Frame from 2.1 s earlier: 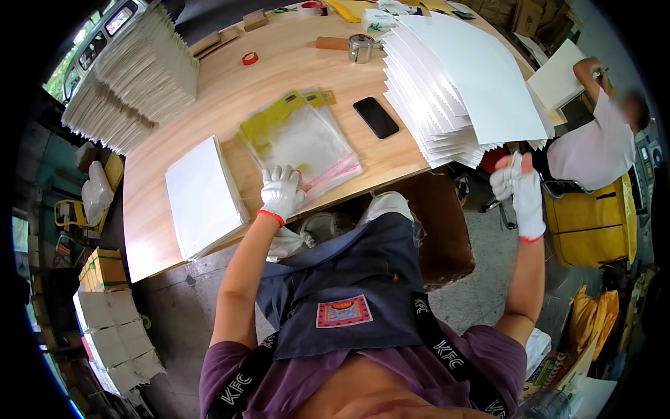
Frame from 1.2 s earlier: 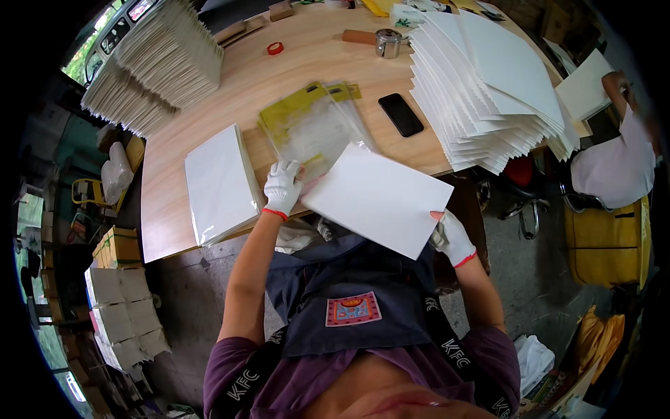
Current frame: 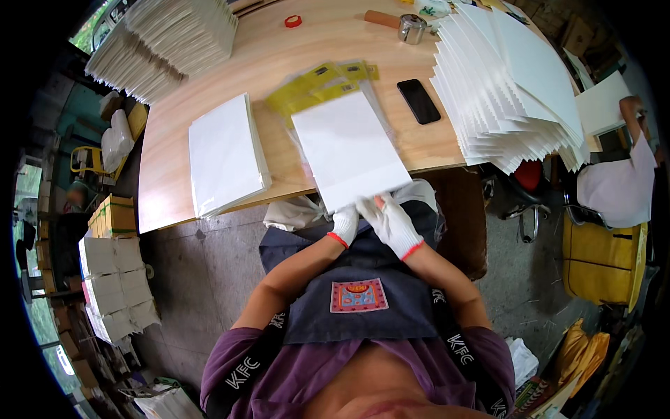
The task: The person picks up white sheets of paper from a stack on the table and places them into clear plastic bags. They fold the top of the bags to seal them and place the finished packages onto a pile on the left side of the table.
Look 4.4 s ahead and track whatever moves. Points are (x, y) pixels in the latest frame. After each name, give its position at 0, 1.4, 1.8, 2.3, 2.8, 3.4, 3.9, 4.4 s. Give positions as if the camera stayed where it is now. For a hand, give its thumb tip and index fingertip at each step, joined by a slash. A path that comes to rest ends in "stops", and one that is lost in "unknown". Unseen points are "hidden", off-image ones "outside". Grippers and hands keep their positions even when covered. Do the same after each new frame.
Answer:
white paper sheet: (350, 151) (344, 140) (347, 137) (347, 140) (342, 149) (313, 142) (228, 150) (229, 151)
clear plastic bag with yellow header: (343, 138) (342, 137) (344, 133) (346, 137) (341, 146) (313, 142) (228, 150) (229, 151)
thin adhesive backing strip: hidden (446, 255) (457, 242) (469, 229) hidden hidden hidden hidden
left hand: (348, 191)/(351, 185) (318, 216)/(318, 222) (330, 222)/(323, 223) (319, 208)/(319, 196) (321, 209)/(316, 209) (281, 197)/(277, 185) (209, 204)/(203, 192) (211, 202)/(202, 192)
right hand: (380, 192)/(373, 190) (444, 228)/(447, 232) (291, 187)/(296, 189) (463, 229)/(465, 219) (391, 193)/(397, 186) (371, 180)/(370, 180) (267, 176)/(275, 173) (369, 140)/(365, 131)

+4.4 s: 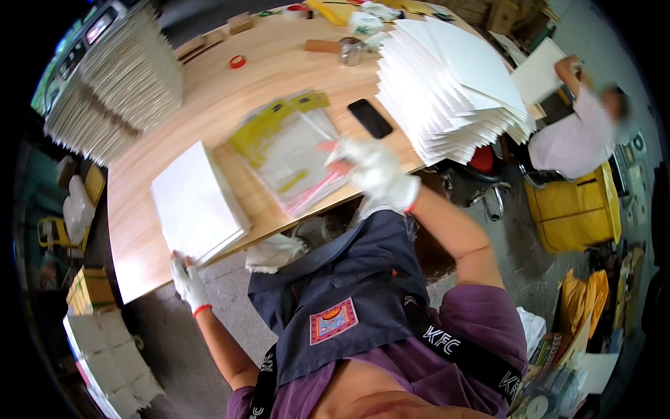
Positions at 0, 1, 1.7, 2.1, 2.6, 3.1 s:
white paper sheet: (473, 61) (484, 83) (381, 203) (361, 200) (356, 196) (346, 197)
clear plastic bag with yellow header: (285, 155) (292, 156) (279, 143) (284, 149) stops
left hand: (186, 261)/(175, 254) (296, 206)/(288, 189) (276, 194)/(274, 186) (274, 196)/(277, 187) (272, 186)/(280, 176) (299, 186)/(284, 173)
right hand: (336, 165)/(332, 157) (512, 151)/(496, 158) (449, 198)/(433, 181) (413, 209)/(406, 202) (404, 211)/(399, 205) (391, 221)/(383, 220)

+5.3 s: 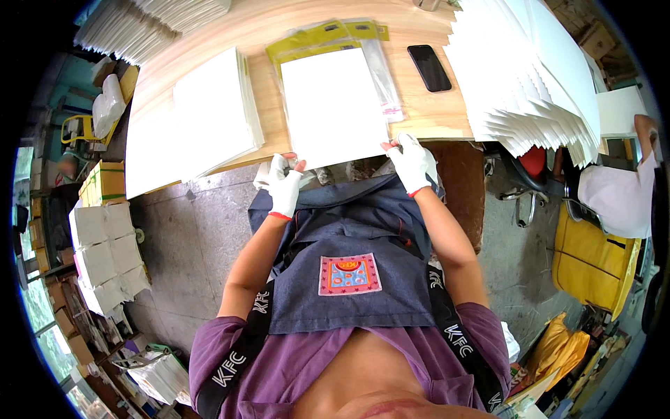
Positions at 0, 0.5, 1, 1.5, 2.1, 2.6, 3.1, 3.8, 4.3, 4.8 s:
white paper sheet: (334, 107) (342, 95) (251, 78) (214, 112) stops
clear plastic bag with yellow header: (332, 101) (341, 92) (251, 78) (214, 112) stops
white paper sheet: (560, 63) (560, 63) (560, 63) (560, 63) (566, 64) (566, 84) (502, 92) (395, 138) (387, 146) (363, 135)
clear plastic bag with yellow header: hidden hidden (339, 88) (339, 88) (339, 88) (329, 77) (324, 68) (333, 65) (336, 76) (337, 82)
left hand: (305, 165)/(299, 158) (298, 140)/(300, 132) (200, 140)/(198, 129) (191, 169)/(183, 157) (301, 149)/(305, 129) (333, 118)/(332, 100) (311, 111)/(313, 101) (307, 107)/(324, 96) (347, 120)/(357, 111) (332, 147)/(346, 142)
right hand: (386, 148)/(397, 148) (403, 133)/(406, 133) (318, 118)/(310, 118) (313, 109)/(313, 112) (562, 80)/(565, 72) (579, 161)/(550, 158) (549, 165)/(546, 148) (439, 179)/(433, 167) (430, 194)/(420, 186) (396, 181)/(389, 174)

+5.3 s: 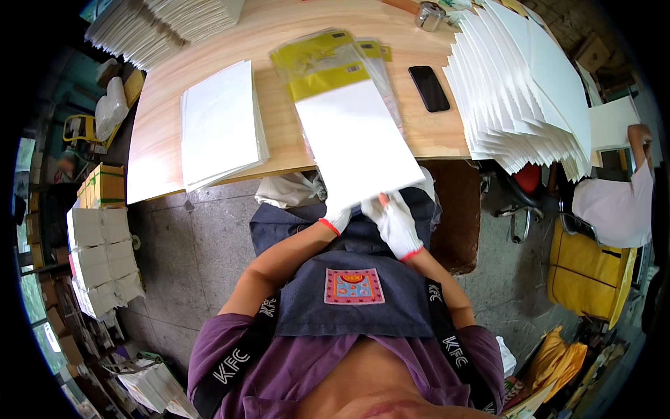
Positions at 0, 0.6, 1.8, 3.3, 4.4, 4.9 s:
white paper sheet: (356, 145) (342, 115) (332, 133) (223, 124) stops
clear plastic bag with yellow header: (349, 128) (340, 111) (332, 131) (223, 124) stops
white paper sheet: (553, 78) (553, 78) (553, 78) (556, 81) (562, 100) (394, 190)
left hand: (361, 188)/(363, 179) (316, 182)/(321, 182) (305, 190)/(301, 184) (196, 164)/(182, 151) (328, 141)/(331, 126) (310, 128)/(316, 121)
right hand: (387, 193)/(380, 184) (330, 189)/(332, 181) (387, 172)/(397, 174) (541, 86)/(548, 81) (581, 162)/(577, 159) (451, 206)/(440, 196)

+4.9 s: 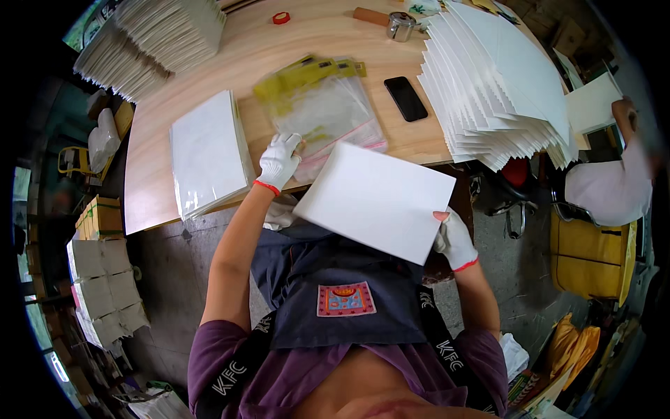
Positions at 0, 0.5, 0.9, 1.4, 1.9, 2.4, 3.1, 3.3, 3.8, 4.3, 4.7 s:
white paper sheet: (379, 201) (375, 178) (368, 181) (339, 147) (325, 135) (322, 142) (320, 146) (324, 145) (321, 148) (297, 145) (199, 146)
clear plastic bag with yellow header: (309, 113) (312, 112) (316, 113) (335, 141) (322, 134) (320, 141) (319, 144) (323, 143) (321, 146) (296, 145) (199, 146)
thin adhesive backing strip: hidden hidden hidden hidden hidden (435, 181) (429, 183) (453, 217) hidden hidden hidden
left hand: (293, 151)/(298, 143) (293, 147)/(306, 136) (308, 163)/(280, 146) (347, 202)/(348, 195) (308, 200)/(313, 199) (303, 210)/(307, 213) (302, 208)/(299, 206) (298, 208)/(293, 207) (289, 199)/(283, 196) (262, 190)/(261, 178) (175, 205)/(172, 194)
right hand: (437, 210)/(425, 201) (419, 215)/(413, 205) (412, 222)/(404, 214) (374, 199)/(366, 190) (323, 207)/(322, 199) (462, 194)/(461, 193) (435, 202)/(435, 201) (445, 229)/(450, 225) (356, 188)/(356, 194) (354, 193)/(352, 198) (252, 167)/(257, 174)

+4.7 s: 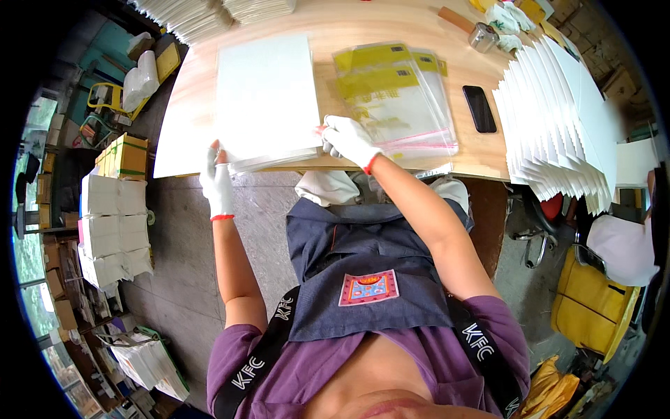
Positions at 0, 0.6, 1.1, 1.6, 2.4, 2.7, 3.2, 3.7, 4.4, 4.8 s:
white paper sheet: (267, 98) (278, 108) stops
clear plastic bag with yellow header: (267, 98) (278, 108) stops
white paper sheet: (586, 105) (586, 105) (586, 105) (603, 149) (441, 180) (441, 174) (441, 175) (413, 158) (407, 123) (407, 128)
clear plastic bag with yellow header: (396, 113) (396, 113) (396, 113) (395, 93) (397, 90) (403, 90) (392, 96) (411, 141) (409, 121) (410, 127)
left hand: (224, 155)/(221, 143) (237, 164)/(212, 155) (387, 155)/(389, 136) (375, 139)/(382, 124) (365, 132)/(372, 125) (369, 130)/(387, 123) (389, 140)/(410, 139) (404, 193)/(406, 186) (362, 179)/(368, 179) (365, 188)/(363, 190)
right hand: (321, 134)/(324, 143) (561, 134)/(563, 129) (608, 187)/(593, 188) (608, 197)/(610, 192) (484, 217)/(478, 205) (476, 213)/(473, 206) (483, 218)/(473, 210) (439, 208)/(429, 200) (373, 184)/(377, 179) (489, 237)/(494, 240)

